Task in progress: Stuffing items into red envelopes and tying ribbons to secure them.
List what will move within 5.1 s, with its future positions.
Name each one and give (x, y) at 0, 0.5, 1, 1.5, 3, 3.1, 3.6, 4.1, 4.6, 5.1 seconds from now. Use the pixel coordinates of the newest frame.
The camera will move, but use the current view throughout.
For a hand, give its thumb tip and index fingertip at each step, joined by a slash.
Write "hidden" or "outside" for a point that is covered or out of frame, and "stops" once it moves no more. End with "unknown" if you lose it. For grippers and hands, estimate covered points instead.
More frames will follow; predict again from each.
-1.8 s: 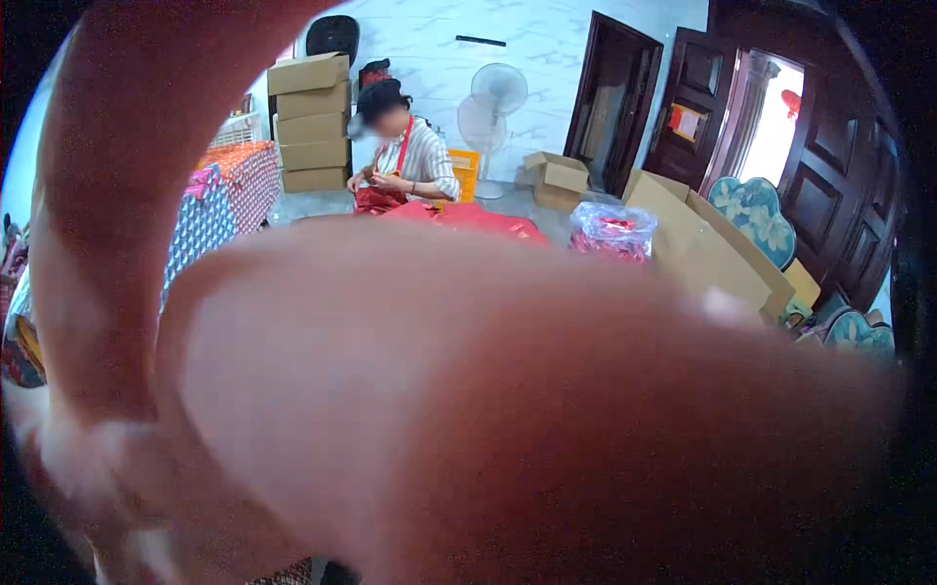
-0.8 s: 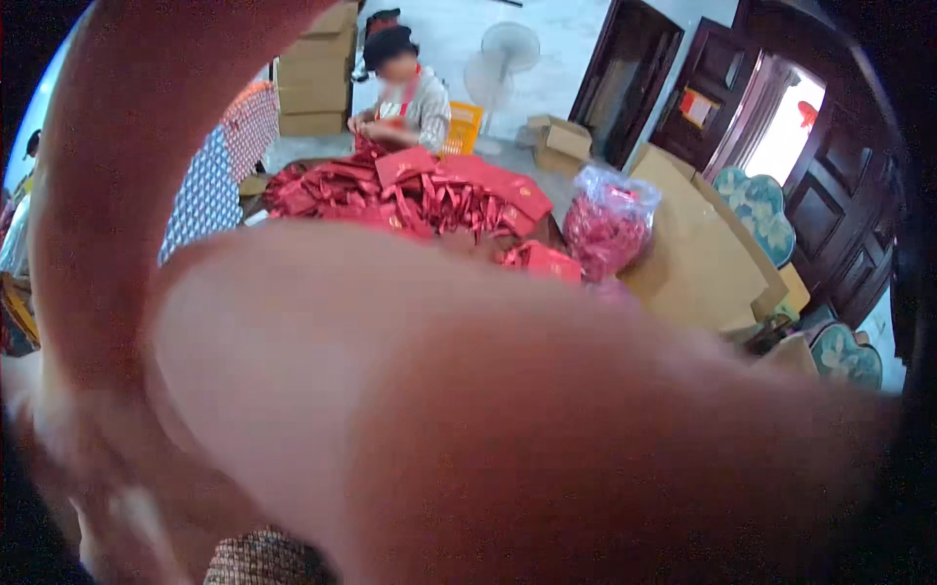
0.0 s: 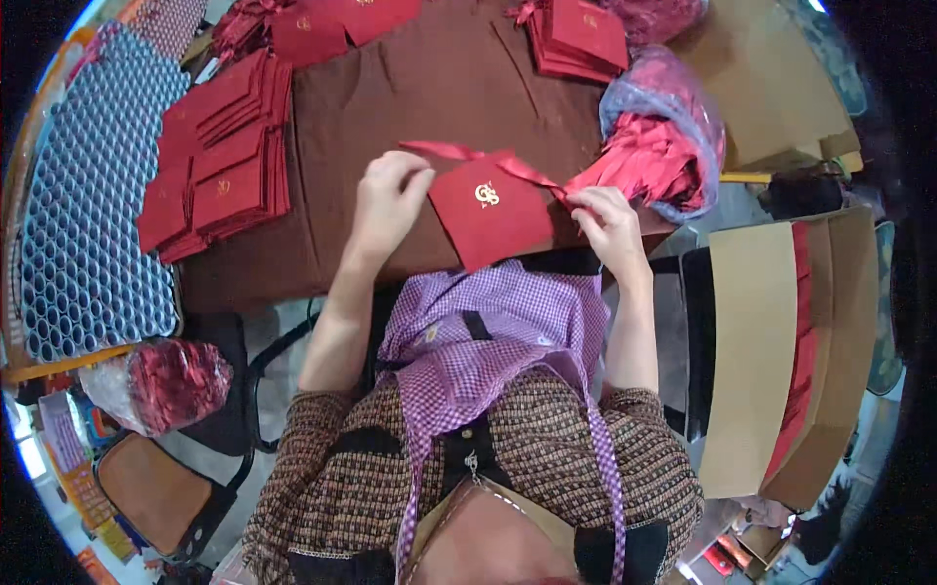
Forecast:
red paper gift bag with gold logo: (490, 209) (497, 209) (505, 216) (492, 234) (485, 208) (483, 207) (486, 206) (489, 209) (499, 218) (508, 215)
red satin ribbon: (505, 164) (517, 167) (516, 171) (498, 158) (473, 138) (471, 138) (472, 144) (471, 147) (480, 157) (487, 164)
left hand: (428, 173)/(424, 165) (466, 198)/(447, 174) (473, 198)/(460, 183) (486, 200)/(475, 188) (454, 197)/(450, 187) (454, 198)/(451, 187) (456, 200)/(450, 188) (459, 201)/(458, 194) (462, 198)/(468, 186) (479, 214)/(485, 202)
right hand: (583, 214)/(581, 199) (582, 198)/(587, 191) (565, 186)/(555, 164) (512, 197)/(505, 182) (480, 194)/(481, 187) (477, 192)/(479, 186) (474, 193)/(477, 189) (475, 191)/(476, 189) (485, 211)/(488, 195) (493, 218)/(500, 205)

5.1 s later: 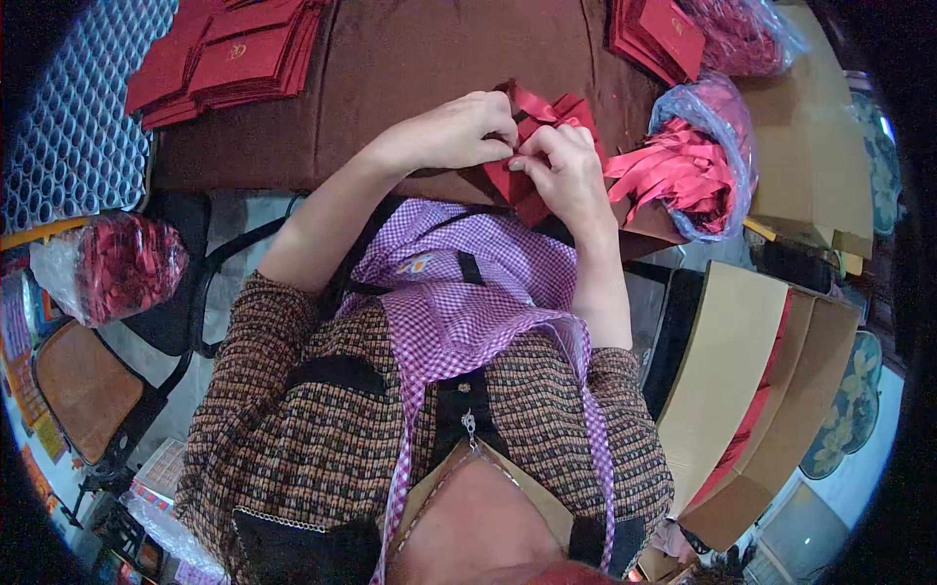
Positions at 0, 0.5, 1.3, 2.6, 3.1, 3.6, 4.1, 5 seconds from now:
red paper gift bag with gold logo: (536, 164) (525, 160) (531, 124) (491, 173) (482, 187) (484, 192) (478, 196) (484, 202)
red satin ribbon: (533, 105) (481, 121) (486, 87) (457, 89) (461, 94) (439, 89) (445, 92) (462, 103)
red satin ribbon: hidden hidden hidden (650, 168) (596, 162) (596, 161) (588, 161) (601, 170)
left hand: (507, 152)/(515, 143) (444, 90)/(453, 98) (435, 68)/(464, 85) (476, 130)/(475, 123) (483, 144)/(478, 130) (489, 148)/(490, 134) (492, 148)/(494, 139) (489, 150)/(494, 154)
right hand: (520, 161)/(532, 151) (528, 153)/(528, 145) (534, 196)/(569, 149) (593, 162)/(596, 156) (522, 152)/(526, 145) (517, 147)/(522, 142) (510, 146)/(516, 142) (500, 167)/(508, 156)

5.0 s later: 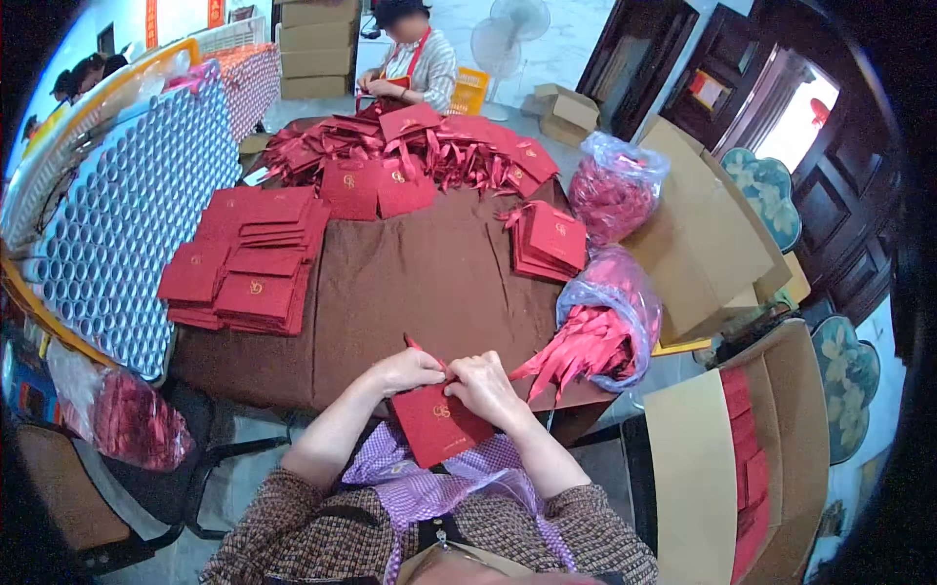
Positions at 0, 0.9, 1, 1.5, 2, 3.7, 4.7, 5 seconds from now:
red paper gift bag with gold logo: (442, 418) (438, 411) (438, 411) (439, 410) (445, 403) (440, 400) (453, 404) (452, 366)
red satin ribbon: (414, 345) (426, 344) (427, 346) (429, 342) (428, 336) (454, 333) (446, 349) (410, 335)
red satin ribbon: (524, 371) (416, 353) (412, 359) (481, 377) (498, 364) (443, 362) (431, 367) (445, 343)
left hand: (439, 378)/(444, 381) (379, 327)/(379, 331) (386, 331)/(384, 327) (408, 398)/(406, 389) (417, 386)/(416, 380) (432, 385)/(433, 376) (431, 396)/(434, 392) (422, 368)/(427, 376)
right hand: (449, 389)/(453, 380) (464, 378)/(469, 367) (463, 378)/(467, 367) (494, 381)/(491, 371) (559, 354)/(551, 341) (446, 384)/(448, 368) (454, 401)/(455, 386) (449, 428)/(468, 375)

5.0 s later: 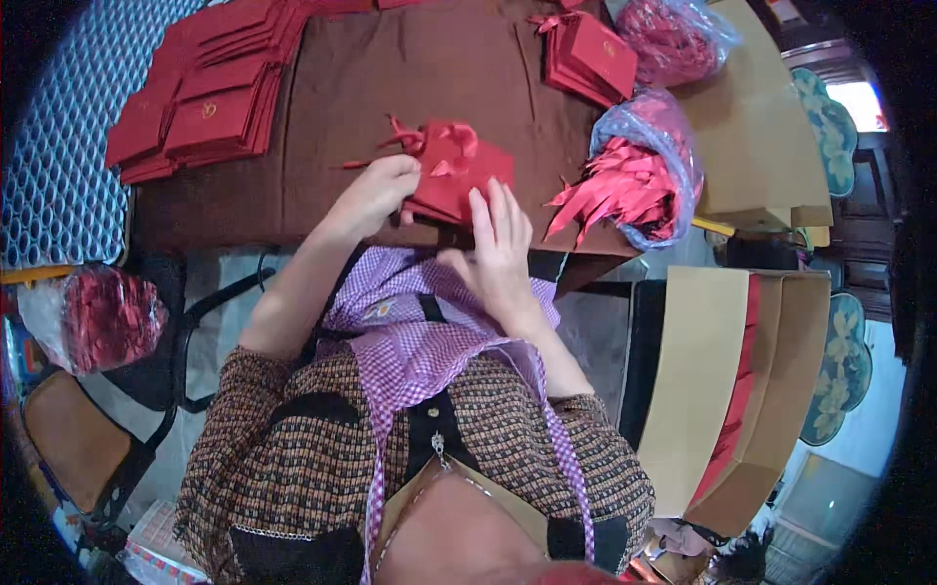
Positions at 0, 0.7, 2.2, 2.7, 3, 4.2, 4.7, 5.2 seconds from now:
red paper gift bag with gold logo: (461, 178) (492, 158) (610, 50) stops
red satin ribbon: (407, 137) (422, 126) hidden hidden hidden hidden hidden hidden
red satin ribbon: (451, 149) (422, 176) hidden hidden hidden hidden hidden hidden
stack of flat red paper bags: (220, 117) (220, 117) (220, 117) (220, 117) (218, 119) (403, 108) (421, 103) (418, 107)
left hand: (420, 179)/(426, 188) (382, 182)/(386, 188) (342, 148)/(347, 146) (163, 147)/(181, 160) (172, 132)/(188, 151) (370, 127)/(354, 113) (389, 115)/(375, 101) (445, 73)/(441, 38)
right hand: (448, 256)/(479, 192) (510, 206)/(511, 171) (606, 70)/(609, 52) (298, 67)/(299, 98) (258, 74)/(288, 100) (446, 111)/(444, 114) (464, 103)/(460, 99) (498, 123)/(486, 124)

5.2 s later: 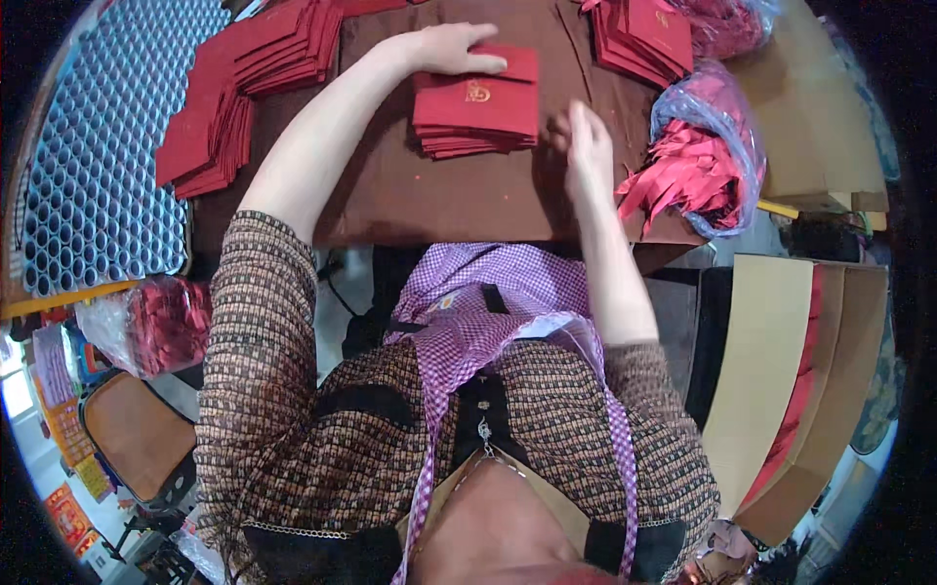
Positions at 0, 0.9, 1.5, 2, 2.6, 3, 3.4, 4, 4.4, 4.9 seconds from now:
stack of flat red paper bags: (477, 105) (450, 81) (431, 74) (433, 75) (444, 117) stops
red paper gift bag with gold logo: hidden hidden (433, 66) (437, 67) (444, 84) (420, 97) (486, 181) (525, 223) (523, 231) (523, 231)
left hand: (501, 65)/(492, 27) (429, 81)/(420, 114) (390, 74)/(341, 50) (401, 73)/(362, 45) (435, 75)/(442, 28) (415, 60)/(412, 37) (467, 136)/(465, 129) (524, 185)/(518, 176) (532, 192)/(521, 177) (531, 194)/(523, 178)
right hand: (561, 115)/(548, 114) (480, 50)/(472, 53) (506, 45)/(514, 47) (504, 42)/(504, 41) (507, 80)/(508, 70) (507, 96)/(508, 84) (635, 176)/(632, 165) (620, 223)/(619, 213) (565, 203)/(565, 195) (557, 198)/(563, 196)

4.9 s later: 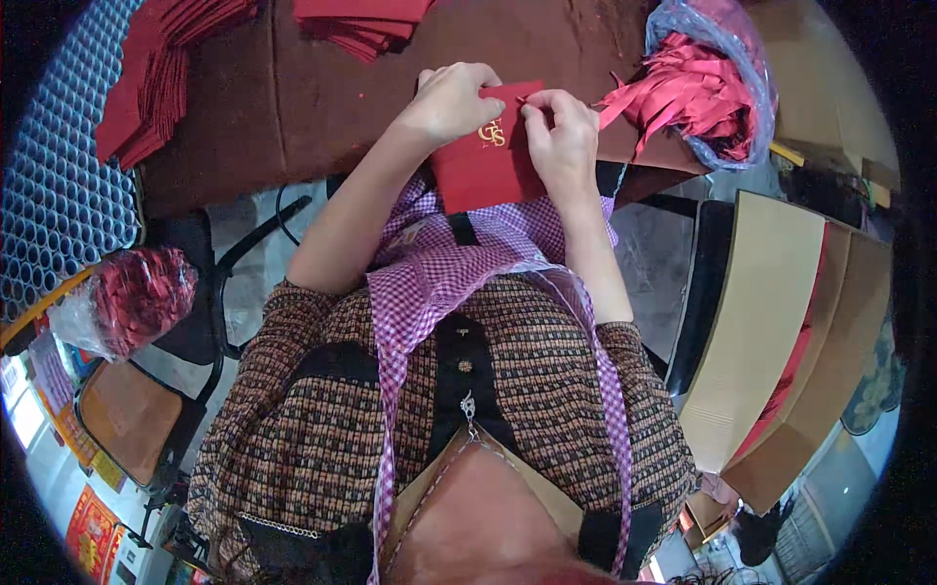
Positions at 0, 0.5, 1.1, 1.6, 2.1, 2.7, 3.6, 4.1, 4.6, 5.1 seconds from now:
red paper gift bag with gold logo: (490, 148) (488, 156) (493, 162) (502, 146) (513, 157) (522, 147) (509, 147) stops
red satin ribbon: (611, 107) (614, 105) (620, 102) (482, 80) (567, 117) (586, 95) (505, 78) (506, 80) (499, 77) (494, 77)
left hand: (498, 106)/(489, 88) (508, 106)/(510, 96) (509, 115)/(511, 112) (414, 54)/(413, 49) (461, 125)/(459, 116) (469, 115)/(472, 105) (481, 122)/(480, 99) (480, 126)/(480, 108) (476, 124)/(478, 105) (473, 121)/(473, 101)
right hand: (530, 108)/(536, 106) (529, 106)/(534, 106) (525, 132)/(533, 118) (545, 126)/(555, 111) (594, 122)/(590, 97) (602, 122)/(603, 114) (504, 126)/(512, 129) (506, 126)/(512, 128) (503, 127)/(512, 129) (497, 123)/(508, 126)

